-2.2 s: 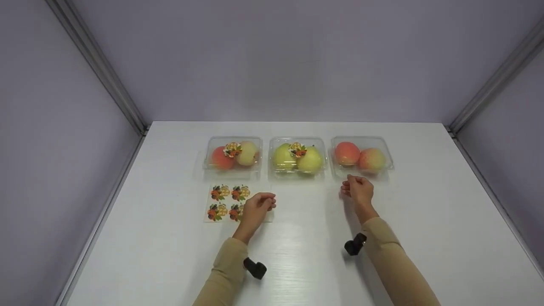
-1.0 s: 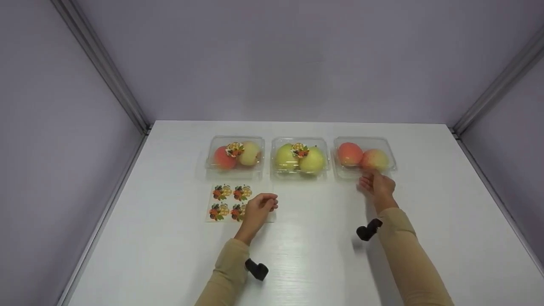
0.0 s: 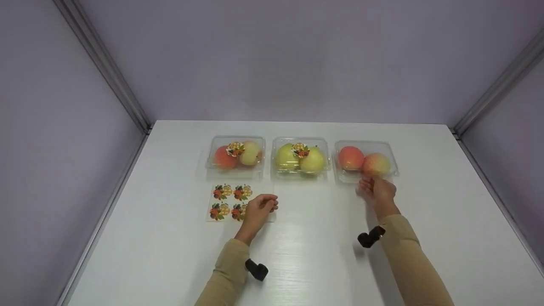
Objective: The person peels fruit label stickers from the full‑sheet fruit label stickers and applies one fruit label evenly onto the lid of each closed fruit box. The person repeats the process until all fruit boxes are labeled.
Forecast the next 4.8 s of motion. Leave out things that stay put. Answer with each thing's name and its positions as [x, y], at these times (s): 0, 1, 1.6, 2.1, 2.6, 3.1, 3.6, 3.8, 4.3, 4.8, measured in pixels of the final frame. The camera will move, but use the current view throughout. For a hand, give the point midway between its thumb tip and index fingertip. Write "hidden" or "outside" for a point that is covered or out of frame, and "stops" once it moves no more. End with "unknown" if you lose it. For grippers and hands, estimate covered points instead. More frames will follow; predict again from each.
clear plastic box of red peaches: [366, 162] [365, 178] [365, 179] [364, 178] [365, 179] [365, 181] [367, 188] stops
left hand: [276, 198] [280, 200] [281, 200] [287, 203] [292, 206] [301, 209] [322, 211] [330, 207] [338, 195] [340, 197]
right hand: [368, 174] [368, 190] [397, 194] [396, 188] [396, 189] [396, 191] [398, 196] [400, 196] [398, 191] unknown

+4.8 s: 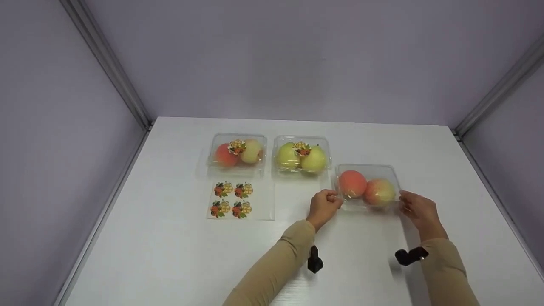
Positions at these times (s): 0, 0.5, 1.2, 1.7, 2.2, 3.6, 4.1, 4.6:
clear plastic box of red peaches: [367, 187] [366, 193] [364, 195] [357, 196] [345, 197] [327, 198] [319, 198] [311, 197]
left hand: [341, 196] [339, 202] [336, 201] [329, 203] [317, 206] [298, 206] [290, 205] [282, 205]

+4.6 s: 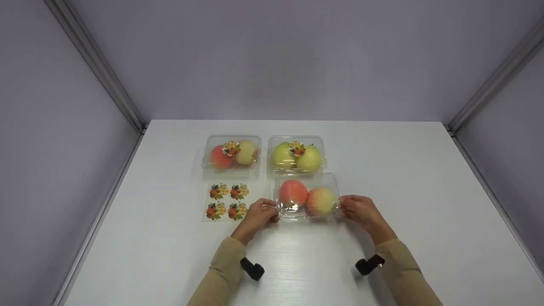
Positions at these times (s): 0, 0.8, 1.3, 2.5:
left hand: [278, 206] [270, 206] [267, 202] [232, 184]

